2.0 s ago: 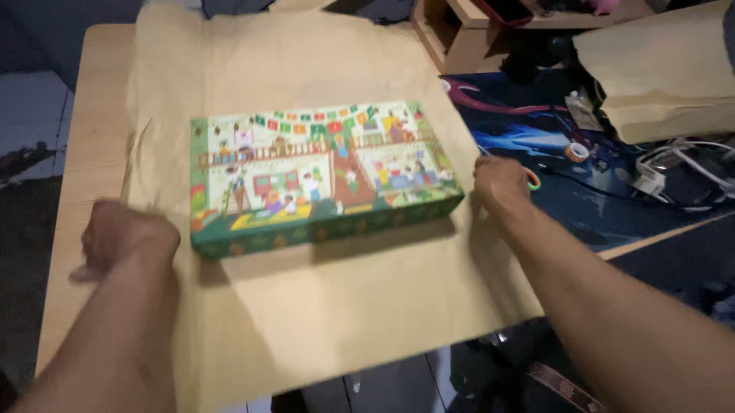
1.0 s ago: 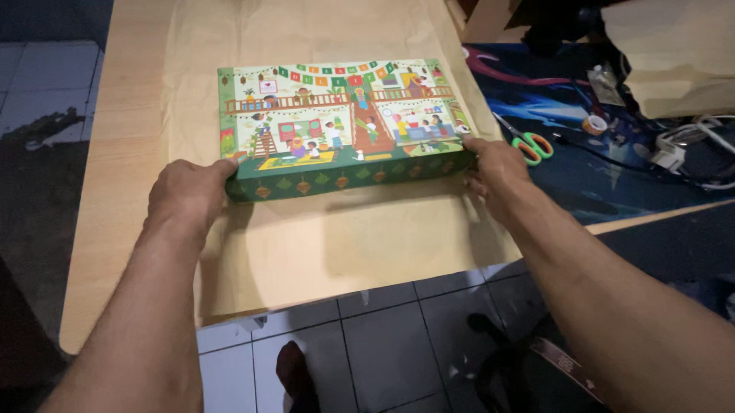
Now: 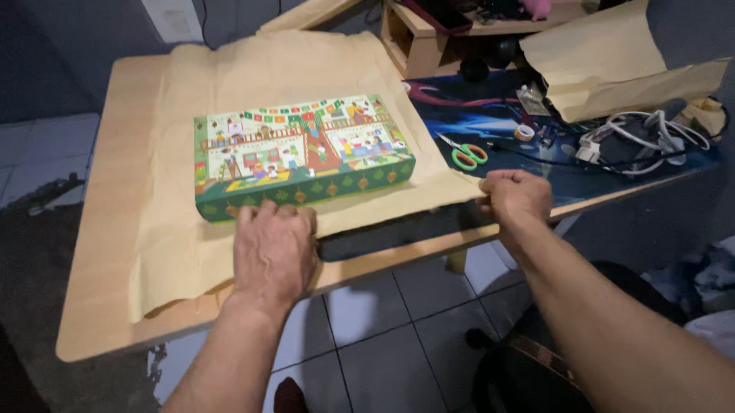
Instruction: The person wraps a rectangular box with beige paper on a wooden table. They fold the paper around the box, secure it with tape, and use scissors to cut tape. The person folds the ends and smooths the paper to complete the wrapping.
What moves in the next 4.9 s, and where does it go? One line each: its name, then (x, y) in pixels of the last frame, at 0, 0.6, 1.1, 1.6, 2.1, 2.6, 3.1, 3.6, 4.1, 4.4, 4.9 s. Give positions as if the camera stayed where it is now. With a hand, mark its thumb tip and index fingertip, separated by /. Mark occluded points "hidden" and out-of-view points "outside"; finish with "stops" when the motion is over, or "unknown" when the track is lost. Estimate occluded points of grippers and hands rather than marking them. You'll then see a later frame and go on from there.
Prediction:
green illustrated gift box: (301, 153) (301, 153) (301, 153) (305, 136) (310, 151) (303, 146) (314, 159) (317, 156) (317, 155) (311, 149) (311, 149)
large beige wrapping paper sheet: (287, 147) (295, 113) (297, 115) (306, 145) (306, 145) (294, 148) (299, 154) stops
left hand: (304, 240)/(307, 231) (296, 155)/(285, 152) (313, 146)/(285, 159) (204, 164)/(208, 194) (225, 187)/(212, 205) (361, 256)/(353, 206) (337, 268)/(309, 224) (260, 238)/(203, 214) (250, 239)/(209, 218) (269, 235)/(230, 193) (303, 261)/(303, 238)
right hand: (484, 184)/(486, 179) (461, 116)/(465, 115) (462, 114)/(461, 128) (429, 148)/(422, 160) (434, 159)/(429, 172) (491, 215)/(485, 211) (431, 157)/(439, 152) (409, 158)/(414, 158) (410, 160)/(422, 162) (429, 156)/(435, 162) (417, 254)/(403, 212)

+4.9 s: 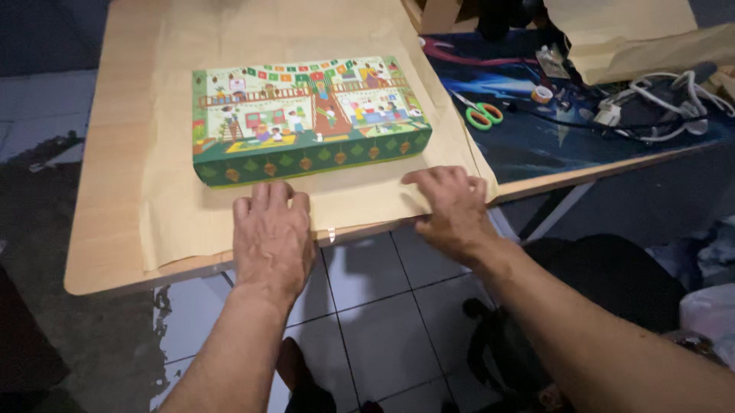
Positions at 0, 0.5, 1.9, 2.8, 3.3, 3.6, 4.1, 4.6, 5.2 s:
large beige wrapping paper sheet: (301, 115) (300, 87) (304, 81) (288, 99) (283, 97) (274, 94) (286, 92) (278, 79) (279, 87)
left hand: (300, 231)/(300, 207) (282, 148)/(273, 147) (274, 127)/(267, 131) (170, 194)/(165, 220) (146, 206)/(153, 205) (233, 188)/(218, 159) (217, 160)/(194, 161) (295, 150)/(285, 134) (298, 154)/(279, 87)
right hand: (417, 225)/(403, 182) (437, 137)/(445, 132) (535, 112)/(532, 114) (332, 145)/(340, 137) (336, 138)/(347, 134) (338, 134)/(348, 131) (340, 135)/(346, 132) (345, 132)/(355, 123) (307, 116)/(316, 71)

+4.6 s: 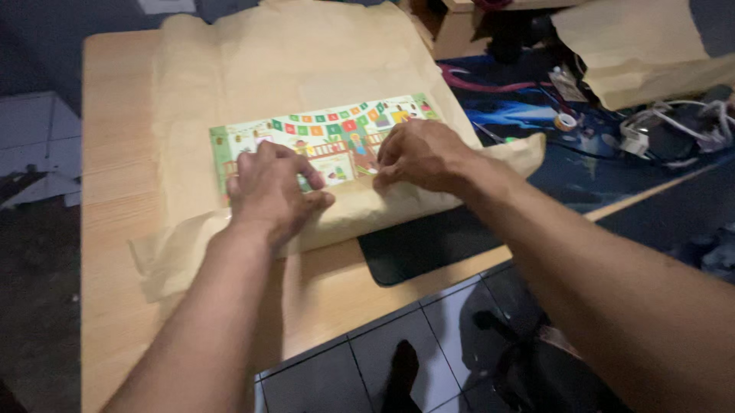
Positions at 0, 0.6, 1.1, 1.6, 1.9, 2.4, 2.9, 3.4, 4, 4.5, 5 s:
green illustrated gift box: (333, 158) (330, 162) (326, 154) (339, 163) (350, 161) stops
large beige wrapping paper sheet: (316, 138) (312, 143) (308, 135) (313, 138) (326, 136) (329, 135) (325, 135) (342, 132) (326, 124) (328, 147) (328, 151)
left hand: (329, 206)/(318, 189) (332, 209)/(306, 137) (328, 213)/(301, 124) (352, 175)/(315, 134) (359, 177)/(320, 116) (364, 182)/(313, 122) (338, 132)/(299, 137) (358, 114)/(321, 137) (363, 122)/(337, 91) (367, 221)/(345, 207) (352, 218)/(328, 210)
right hand: (381, 185)/(389, 173) (338, 168)/(342, 117) (363, 205)/(355, 187) (381, 207)/(374, 196) (388, 203)/(388, 194) (397, 198)/(403, 195) (394, 199)/(398, 197) (403, 204)/(404, 202) (396, 192)/(395, 185) (384, 200)/(401, 190) (442, 187)/(451, 174)

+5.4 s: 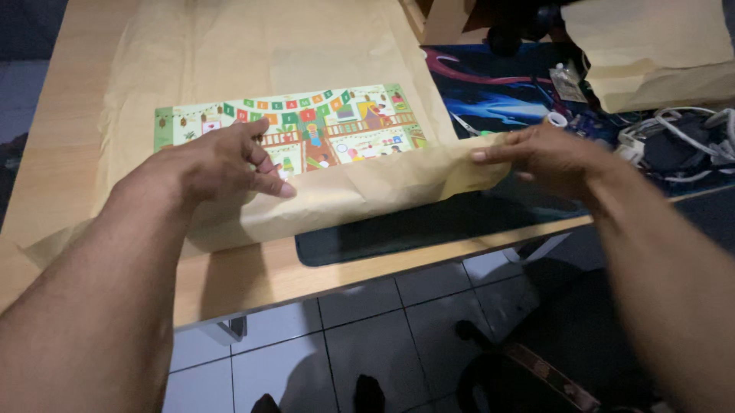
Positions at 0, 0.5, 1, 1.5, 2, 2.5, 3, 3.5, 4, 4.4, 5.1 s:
left hand: (288, 200)/(268, 191) (289, 197)/(258, 199) (289, 201)/(263, 144) (289, 199)/(255, 133) (289, 199)/(259, 138) (292, 193)/(268, 146) (212, 225)/(186, 209) (169, 216)/(166, 221) (176, 221)/(167, 227) (184, 223)/(174, 232) (179, 221)/(178, 228)
right hand: (477, 158)/(475, 160) (484, 139)/(475, 152) (413, 177)/(406, 165) (413, 186)/(407, 168) (404, 183)/(401, 161) (306, 182)/(311, 174) (300, 182)/(314, 183) (301, 183)/(311, 181) (316, 183)/(323, 186) (322, 190)/(334, 189) (298, 197)/(294, 186)

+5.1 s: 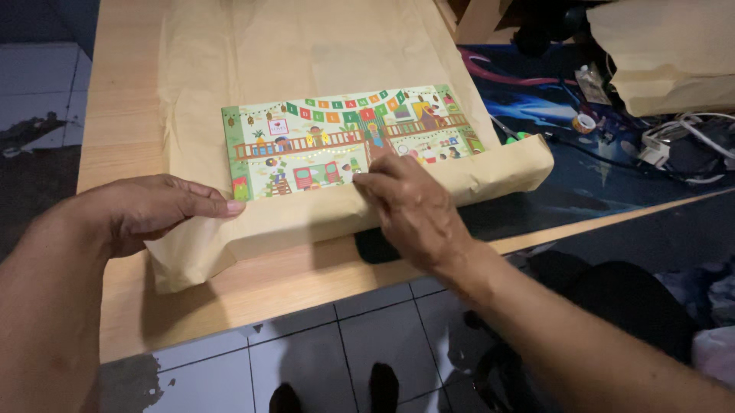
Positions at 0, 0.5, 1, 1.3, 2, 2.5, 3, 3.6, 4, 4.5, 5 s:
left hand: (238, 212)/(230, 218) (410, 181)/(399, 130) (443, 181)/(425, 138) (446, 172)/(424, 142) (445, 166)/(425, 132) (440, 171)/(421, 141) (442, 168)/(429, 136) (381, 225)/(349, 177) (225, 228)/(164, 188) (229, 195)/(224, 202) (230, 197)/(231, 206)
right hand: (362, 191)/(357, 180) (469, 144)/(466, 130) (464, 162)/(469, 162) (464, 167)/(473, 167) (471, 163)/(485, 166) (459, 174)/(454, 165) (450, 190)/(456, 156) (449, 200)/(455, 166) (425, 182)/(432, 157) (252, 183)/(270, 177) (233, 180)/(270, 163)

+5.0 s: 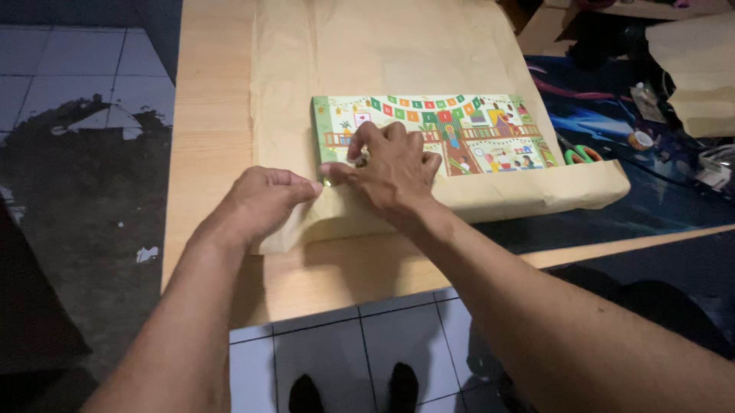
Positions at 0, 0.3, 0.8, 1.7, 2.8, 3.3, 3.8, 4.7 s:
green illustrated gift box: (431, 143) (431, 143) (431, 143) (430, 163) (434, 138) stops
left hand: (316, 190)/(311, 198) (313, 196)/(315, 204) (309, 199)/(313, 205) (399, 74)/(383, 99) (485, 155)/(462, 111) (472, 163)/(452, 121) (468, 160)/(453, 115) (400, 150)/(369, 100)
right hand: (323, 174)/(354, 159) (333, 150)/(354, 158) (325, 202)/(357, 186) (406, 98)/(407, 112) (548, 180)/(545, 164) (504, 178)/(508, 153) (492, 165)/(515, 129) (444, 184)/(512, 131)

